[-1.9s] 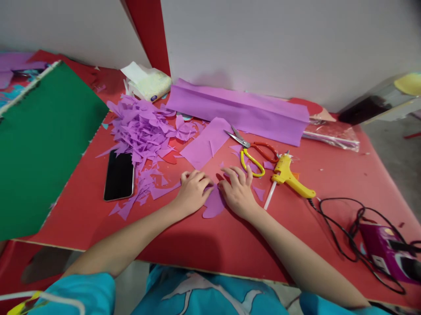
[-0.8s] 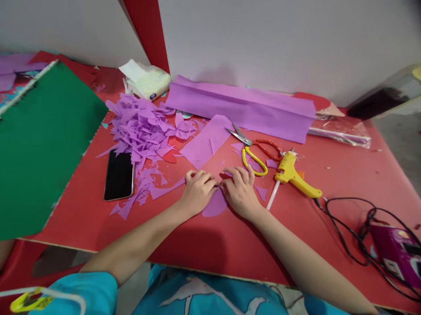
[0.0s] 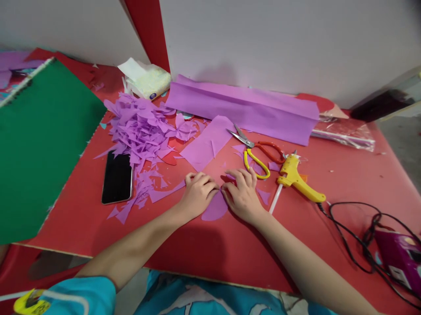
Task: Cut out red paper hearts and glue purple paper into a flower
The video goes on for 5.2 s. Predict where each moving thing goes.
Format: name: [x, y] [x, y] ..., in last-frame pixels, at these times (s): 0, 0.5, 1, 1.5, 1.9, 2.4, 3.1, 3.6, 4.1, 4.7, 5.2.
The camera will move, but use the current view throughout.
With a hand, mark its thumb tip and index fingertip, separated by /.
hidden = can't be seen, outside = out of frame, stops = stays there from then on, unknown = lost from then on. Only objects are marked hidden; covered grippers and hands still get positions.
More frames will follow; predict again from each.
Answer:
left hand: [217, 188]/[218, 190] [209, 178]/[207, 184] [206, 181]/[205, 184] [217, 188]/[218, 190] [215, 188]/[215, 190] [213, 185]/[211, 183] [210, 185]/[209, 185] [207, 187]/[208, 187] [210, 182]/[210, 180] [209, 182]/[209, 183] [217, 191]/[218, 192]

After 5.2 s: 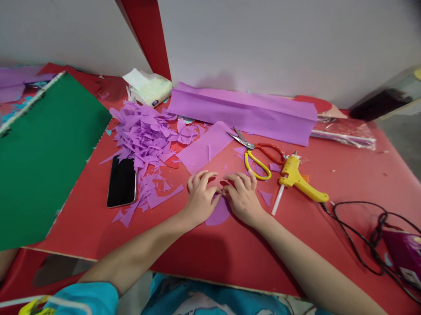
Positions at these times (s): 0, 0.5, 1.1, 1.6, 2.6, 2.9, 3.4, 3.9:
left hand: [219, 193]/[221, 194] [219, 193]/[219, 195] [220, 194]/[220, 194] [218, 194]/[220, 195] [218, 194]/[221, 195] [220, 193]/[221, 193] [215, 183]/[212, 191] [213, 186]/[211, 188]

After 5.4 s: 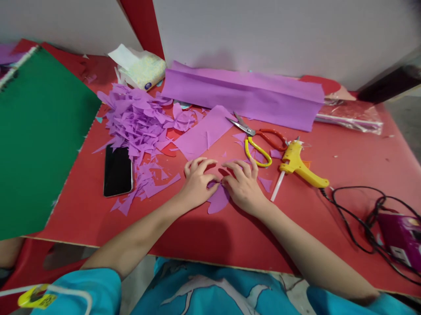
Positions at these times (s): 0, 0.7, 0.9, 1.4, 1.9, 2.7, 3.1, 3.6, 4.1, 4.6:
small purple paper petal cutout: [218, 195] [218, 196] [218, 194] [218, 184] [218, 182] [218, 196] stops
left hand: [219, 182]/[219, 183] [216, 183]/[219, 184] [217, 182]/[219, 182] [216, 174]/[212, 180] [209, 171]/[207, 181] [218, 184]/[217, 185] stops
right hand: [225, 180]/[223, 181] [224, 179]/[223, 180] [225, 179]/[223, 179] [231, 174]/[230, 174] [233, 174]/[229, 174] [224, 178]/[221, 181] [224, 182]/[223, 183] [224, 180]/[223, 182] stops

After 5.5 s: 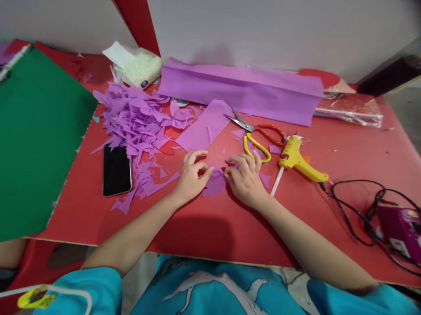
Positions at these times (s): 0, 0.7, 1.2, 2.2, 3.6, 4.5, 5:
small purple paper petal cutout: [215, 183] [217, 191] [216, 191] [218, 191] [216, 183] [217, 189] [217, 189]
left hand: [212, 167]/[208, 174] [219, 179]/[219, 177] [217, 178]/[218, 179] [216, 179]/[219, 179] [206, 165]/[206, 165] [217, 180]/[217, 180] [217, 180]/[219, 179]
right hand: [227, 171]/[226, 172] [224, 173]/[223, 175] [223, 177]/[223, 179] [223, 176]/[223, 177] [226, 172]/[225, 173] [224, 179]/[223, 180] [224, 178]/[222, 180]

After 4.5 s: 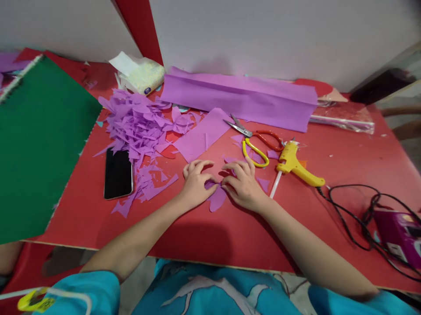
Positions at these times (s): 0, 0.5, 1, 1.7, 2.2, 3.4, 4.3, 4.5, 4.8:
small purple paper petal cutout: [217, 192] [216, 193] [216, 194] [217, 195] [218, 178] [215, 183] [215, 186] [215, 186] [217, 192]
left hand: [217, 184]/[217, 184] [217, 183]/[219, 183] [216, 184]/[219, 184] [217, 184]/[219, 186] [213, 173]/[210, 181] [208, 171]/[205, 176] [217, 180]/[216, 182] [214, 180]/[214, 182] [218, 184]/[219, 183]
right hand: [223, 183]/[223, 183] [223, 182]/[222, 183] [223, 183]/[220, 182] [222, 182]/[220, 183] [230, 174]/[229, 176] [227, 177]/[226, 180] [225, 179]/[223, 181] stops

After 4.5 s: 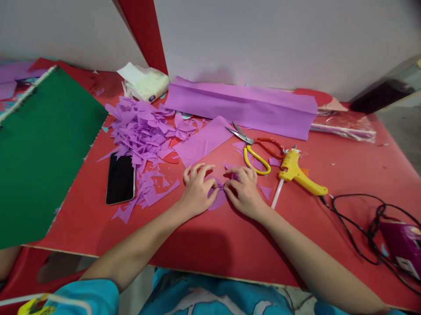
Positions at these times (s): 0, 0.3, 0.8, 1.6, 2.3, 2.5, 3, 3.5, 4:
small purple paper petal cutout: [217, 193] [219, 199] [219, 199] [218, 200] [218, 200] [218, 200] [221, 181] [217, 191] [217, 196]
left hand: [216, 187]/[216, 188] [220, 191]/[221, 190] [220, 191]/[219, 189] [219, 190]/[220, 191] [220, 192]/[221, 193] [220, 191]/[221, 192] [214, 177]/[210, 186] [209, 179]/[205, 187] [221, 191]/[221, 189]
right hand: [227, 186]/[225, 188] [225, 187]/[222, 189] [225, 187]/[223, 190] [225, 189]/[223, 190] [224, 189]/[223, 190] [225, 189]/[224, 191] [234, 181]/[233, 182] [230, 187]/[229, 191] [226, 190]/[225, 192]

